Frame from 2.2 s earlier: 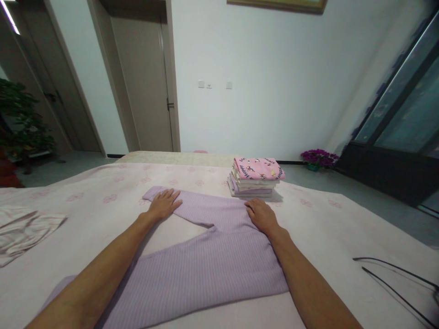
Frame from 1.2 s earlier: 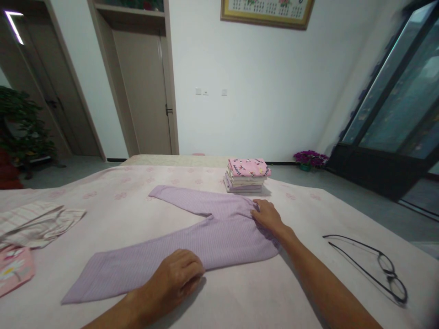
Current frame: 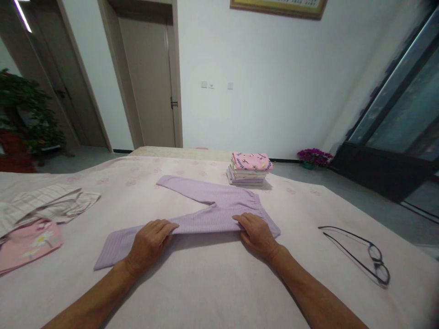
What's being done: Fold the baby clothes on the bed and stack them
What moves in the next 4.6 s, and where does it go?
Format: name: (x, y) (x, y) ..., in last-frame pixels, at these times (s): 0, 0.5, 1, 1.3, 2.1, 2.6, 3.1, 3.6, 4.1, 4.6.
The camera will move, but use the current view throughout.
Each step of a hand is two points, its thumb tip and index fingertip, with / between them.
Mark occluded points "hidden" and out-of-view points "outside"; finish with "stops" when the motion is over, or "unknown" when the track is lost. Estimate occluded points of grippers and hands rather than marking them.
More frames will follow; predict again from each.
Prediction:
left hand: (171, 231)/(178, 228) (162, 251)/(174, 252) (179, 241)/(182, 240) (179, 256)/(188, 233) (134, 239)/(137, 222) (131, 240)/(135, 223) (155, 251)/(164, 230) (137, 239)/(140, 222) (135, 238)/(138, 222) (150, 246)/(157, 227)
right hand: (246, 233)/(234, 219) (255, 241)/(240, 237) (229, 229)/(222, 221) (224, 241)/(219, 222) (247, 214)/(243, 209) (246, 216)/(247, 204) stops

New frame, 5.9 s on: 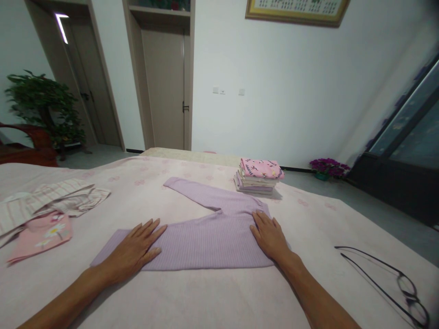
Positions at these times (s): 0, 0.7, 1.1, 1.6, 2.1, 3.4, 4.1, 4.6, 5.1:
lilac ribbed baby pants: (218, 228) (217, 228) (218, 228) (225, 234) (227, 233) (219, 234) (210, 232) (202, 232) (201, 234)
left hand: (158, 249)/(166, 228) (164, 234)/(163, 220) (208, 235)/(211, 217) (227, 230)/(226, 214) (224, 229)/(223, 214) (222, 225)/(223, 213) (183, 198)/(181, 199) (147, 196)/(145, 196) (133, 219)/(131, 216)
right hand: (253, 226)/(253, 214) (252, 227)/(252, 215) (252, 227)/(252, 215) (252, 227)/(251, 215) (240, 224)/(238, 211) (231, 195)/(232, 194) (231, 250)/(225, 250) (264, 246)/(249, 237) (271, 244)/(256, 238)

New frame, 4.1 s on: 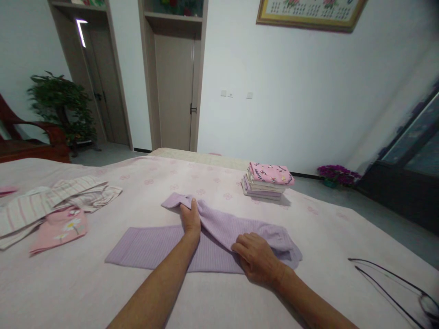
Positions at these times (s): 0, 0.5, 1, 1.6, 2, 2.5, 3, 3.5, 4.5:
lilac ribbed baby pants: (219, 236) (213, 235) (211, 238) (210, 239) (210, 246) (213, 244) (213, 224) stops
left hand: (193, 200)/(191, 201) (159, 196)/(157, 196) (145, 219)/(143, 215) (128, 220)/(128, 211) (121, 239)/(125, 231) unknown
right hand: (242, 255)/(236, 255) (276, 254)/(259, 243) (283, 252)/(267, 244) (291, 251)/(270, 240) (294, 255)/(279, 252) (282, 232)/(289, 238) (282, 216)/(280, 213) (290, 226)/(286, 218) (289, 245)/(278, 241)

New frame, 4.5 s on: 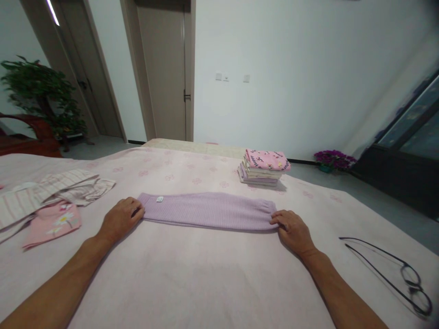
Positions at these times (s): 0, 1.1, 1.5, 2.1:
left hand: (143, 209)/(141, 211) (165, 221)/(165, 225) stops
right hand: (283, 228)/(273, 224) (271, 230)/(262, 229) (274, 232)/(265, 230) (279, 225)/(271, 225)

